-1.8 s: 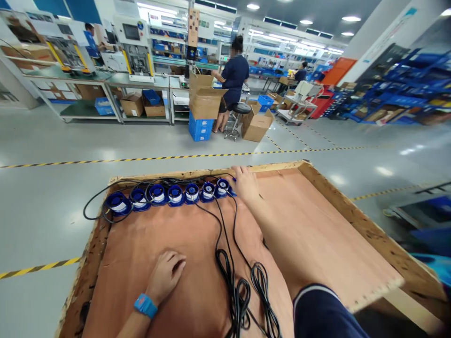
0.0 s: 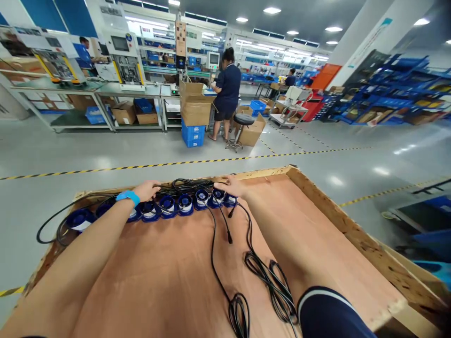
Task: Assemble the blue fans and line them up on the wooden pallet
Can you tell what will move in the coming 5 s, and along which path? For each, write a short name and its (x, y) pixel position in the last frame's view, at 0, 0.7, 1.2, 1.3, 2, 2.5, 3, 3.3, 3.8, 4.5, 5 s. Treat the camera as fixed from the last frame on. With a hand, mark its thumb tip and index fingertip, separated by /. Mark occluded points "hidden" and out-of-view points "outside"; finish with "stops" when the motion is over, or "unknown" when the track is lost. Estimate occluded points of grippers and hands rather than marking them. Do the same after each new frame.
black cable bundle: (272, 282) (272, 282) (272, 282) (272, 282) (279, 320) (265, 325) (286, 208) (237, 171) (225, 181) (218, 182) (216, 185)
left hand: (163, 187)/(161, 189) (162, 196)/(157, 196) (174, 193)/(172, 193) (188, 216)/(190, 216) (238, 337)/(247, 323) (258, 337)/(277, 311) (258, 210)/(253, 201) (225, 177)/(218, 172) (208, 188)/(199, 188) (212, 209)/(209, 211) (220, 198)/(214, 201)
right hand: (217, 186)/(222, 178) (232, 184)/(226, 179) (246, 212)/(245, 202) (259, 254)/(262, 239) (301, 322)/(303, 312) outside/(275, 313) (314, 211)/(293, 206) (259, 165)/(253, 169) (258, 183)/(256, 180) (236, 182)/(233, 183) (223, 189)/(221, 184)

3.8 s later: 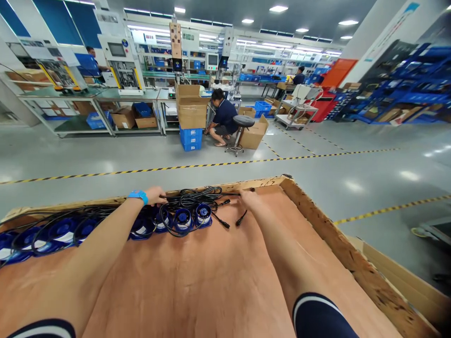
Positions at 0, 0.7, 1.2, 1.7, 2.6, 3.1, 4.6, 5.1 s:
blue fan with white label: (203, 215) (203, 215) (203, 215) (201, 224) (202, 212) (202, 215) hidden hidden
black cable bundle: (197, 196) (186, 198) (179, 203) (190, 202) (190, 202) (190, 202) hidden hidden
left hand: (172, 205)/(162, 205) (158, 239)/(163, 238) (176, 223)/(169, 225) (176, 224)/(171, 230) (177, 230)/(182, 215) (198, 258)/(196, 245) unknown
right hand: (240, 198)/(239, 193) (207, 199)/(206, 199) (191, 207)/(191, 200) (194, 225)/(197, 223) (208, 222)/(203, 207) (204, 223)/(201, 209) outside unknown

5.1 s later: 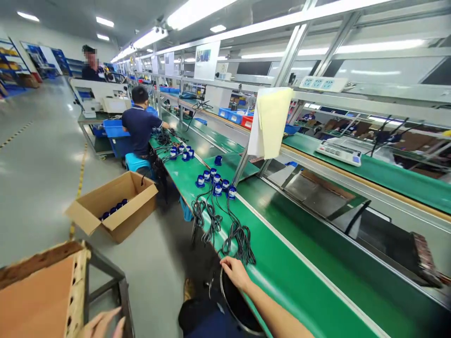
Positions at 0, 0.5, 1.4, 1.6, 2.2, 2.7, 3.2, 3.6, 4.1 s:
pair of blue corded fans: (181, 148) (181, 148) (181, 148) (181, 148) (181, 148) (181, 148) (186, 152) (184, 151) (189, 153)
right hand: (224, 263)/(220, 265) (212, 206)/(210, 209) (185, 158)/(191, 151) (187, 159)/(190, 155) (189, 158)/(189, 154) (185, 153)/(184, 150) (188, 151)/(188, 149) (184, 150)/(184, 150) (188, 153)/(190, 155)

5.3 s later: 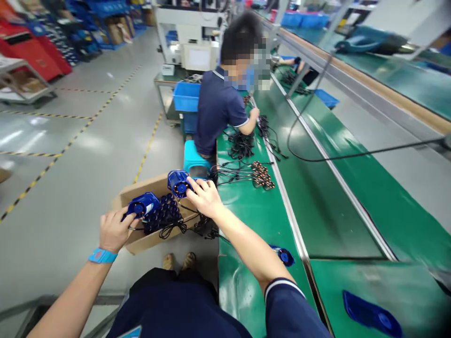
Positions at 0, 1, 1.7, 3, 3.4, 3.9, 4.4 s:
black cable bundle: (173, 223) outside hidden outside stops

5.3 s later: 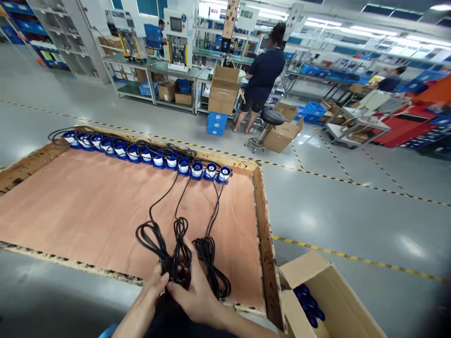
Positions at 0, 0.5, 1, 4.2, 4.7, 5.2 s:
black cable bundle: (168, 252) (207, 155) (218, 128) (207, 150) hidden hidden
left hand: (167, 272)/(174, 262) (196, 163)/(198, 132) (198, 131)/(205, 111) (191, 177)/(191, 177) unknown
right hand: (161, 294)/(179, 238) (225, 159)/(211, 151) (235, 136)/(234, 128) (240, 215)/(235, 216) outside unknown

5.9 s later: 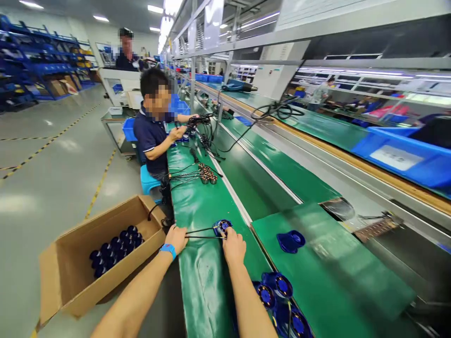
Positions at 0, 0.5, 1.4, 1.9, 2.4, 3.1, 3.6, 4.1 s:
pair of blue corded fans: (223, 230) (66, 295) hidden hidden hidden hidden hidden hidden
black cable bundle: (166, 225) outside hidden hidden hidden hidden hidden hidden
right hand: (224, 235)/(226, 234) outside/(75, 308) unknown

